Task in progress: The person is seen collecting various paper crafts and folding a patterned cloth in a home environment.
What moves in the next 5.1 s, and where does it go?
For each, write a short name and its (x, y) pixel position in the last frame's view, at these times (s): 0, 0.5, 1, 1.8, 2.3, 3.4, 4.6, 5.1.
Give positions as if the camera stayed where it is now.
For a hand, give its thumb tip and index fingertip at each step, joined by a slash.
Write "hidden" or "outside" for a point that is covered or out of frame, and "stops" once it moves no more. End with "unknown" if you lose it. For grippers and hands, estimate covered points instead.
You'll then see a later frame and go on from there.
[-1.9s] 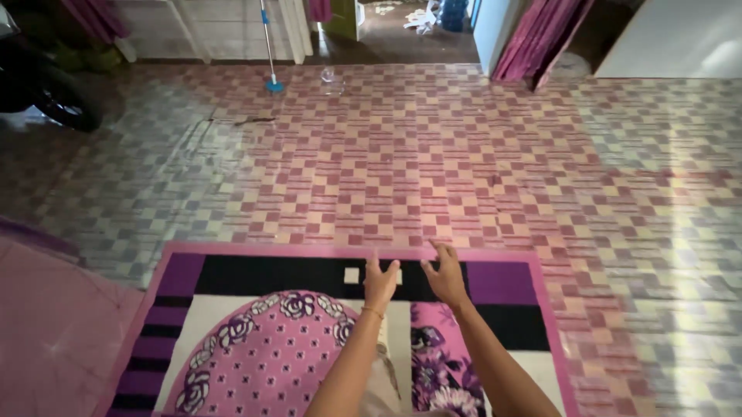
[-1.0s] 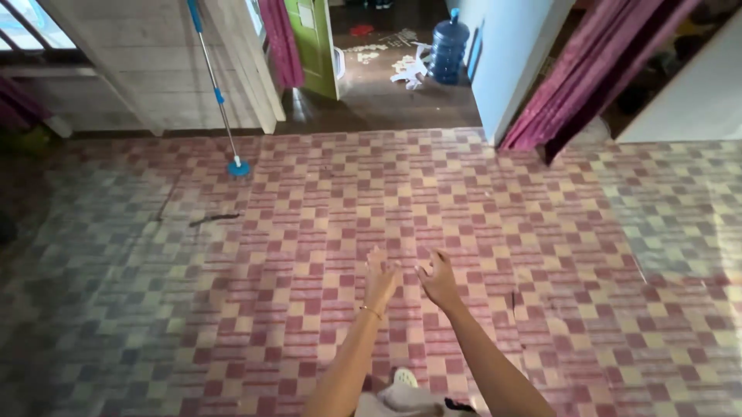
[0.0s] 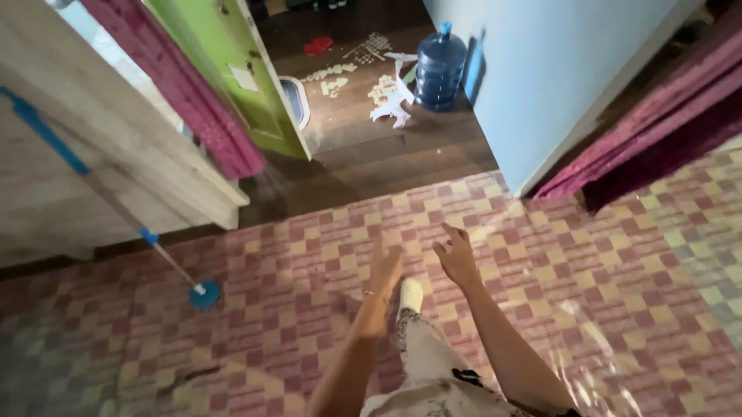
spiky-winged white paper kite with tail: (392, 108) (392, 108) (392, 108) (392, 108) (393, 111) (477, 46) outside outside
left hand: (404, 247)/(387, 229) (380, 125)/(363, 124) (369, 87)/(363, 90) (394, 130)/(392, 136) (395, 134)/(394, 135) (454, 79)/(452, 78) (550, 400)/outside outside
right hand: (434, 241)/(444, 220) (405, 118)/(410, 101) (397, 84)/(405, 73) (409, 138)/(410, 134) (407, 131)/(410, 127) (449, 77)/(464, 89) outside outside

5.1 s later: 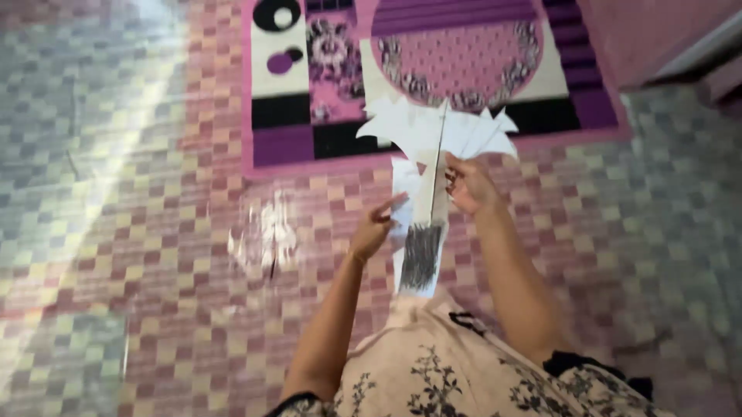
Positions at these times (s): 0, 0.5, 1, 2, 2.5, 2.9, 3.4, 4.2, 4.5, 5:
spiky-winged white paper kite with tail: (438, 137) outside outside outside outside outside outside outside outside outside
left hand: (396, 226)/(405, 193) (402, 85)/(411, 76) outside outside outside outside outside outside outside outside
right hand: (449, 156)/(436, 158) outside outside outside outside outside outside outside outside outside

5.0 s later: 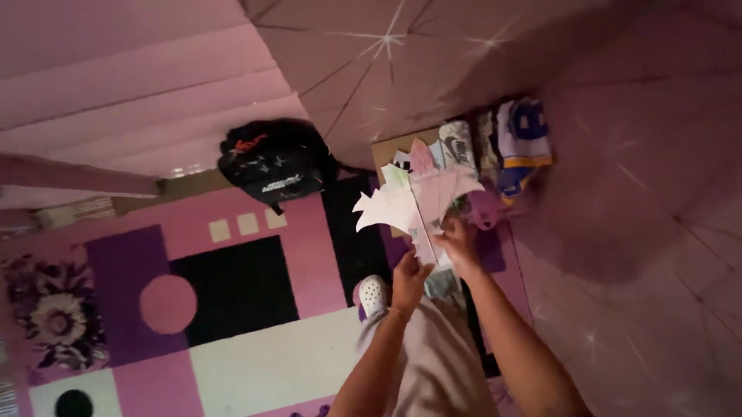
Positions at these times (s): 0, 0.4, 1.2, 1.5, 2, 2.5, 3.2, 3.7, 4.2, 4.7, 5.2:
spiky-winged white paper kite with tail: (415, 200) (403, 186) (402, 189) (402, 188) (397, 184) (392, 182) (392, 182) hidden hidden hidden hidden
left hand: (430, 264)/(423, 249) (411, 216)/(411, 213) (412, 208)/(411, 204) (415, 208)/(412, 205) (409, 207)/(402, 201) (391, 236)/(375, 236) outside outside outside outside outside
right hand: (435, 235)/(444, 218) (436, 187)/(428, 175) (411, 167)/(404, 170) (409, 168)/(398, 156) (408, 175)/(407, 150) (385, 231)/(374, 204) outside outside outside outside outside

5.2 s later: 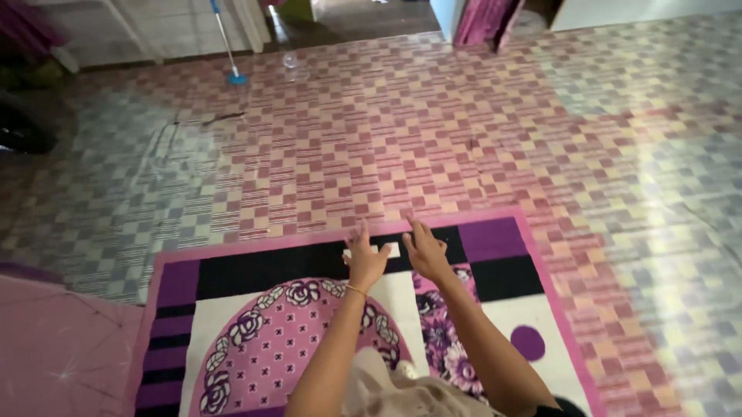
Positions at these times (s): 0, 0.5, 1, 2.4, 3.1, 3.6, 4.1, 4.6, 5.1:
left hand: (392, 248)/(363, 220) (374, 114)/(354, 95) (376, 37)/(364, 27) outside outside outside outside (369, 1)/(370, 8) outside
right hand: (404, 238)/(408, 217) (381, 101)/(381, 83) (387, 31)/(388, 25) outside outside outside outside (375, 3)/(380, 4) outside

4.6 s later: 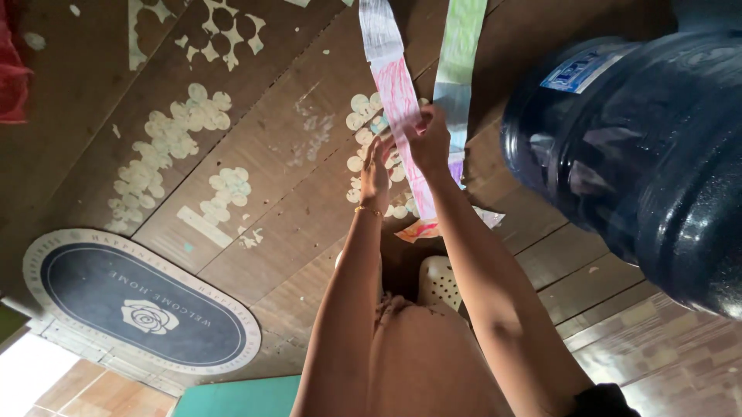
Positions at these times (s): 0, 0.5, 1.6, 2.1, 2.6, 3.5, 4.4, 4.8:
smooth-winged white paper kite with pink tail: (383, 41) (350, 42) hidden hidden outside outside outside outside
left hand: (377, 141)/(380, 133) (387, 139)/(391, 143) unknown
right hand: (404, 125)/(420, 110) (411, 151)/(411, 142) unknown

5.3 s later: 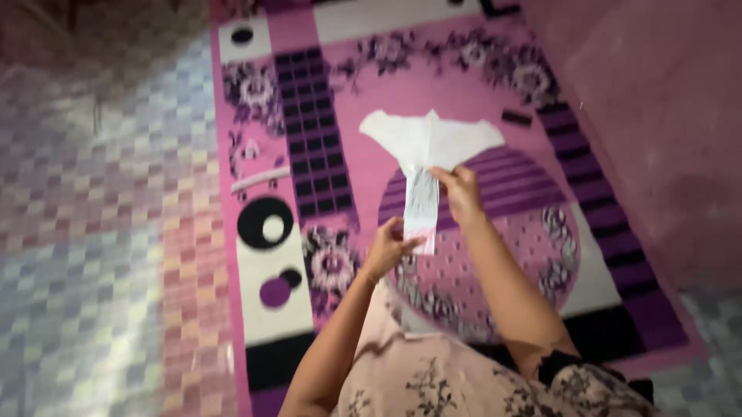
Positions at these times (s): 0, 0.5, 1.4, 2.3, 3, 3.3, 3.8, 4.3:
smooth-winged white paper kite with pink tail: (429, 144) outside outside outside outside outside outside outside
left hand: (423, 233)/(417, 221) (424, 78)/(422, 77) outside outside outside outside outside outside
right hand: (433, 170)/(432, 166) (446, 25)/(447, 26) outside outside outside outside outside outside

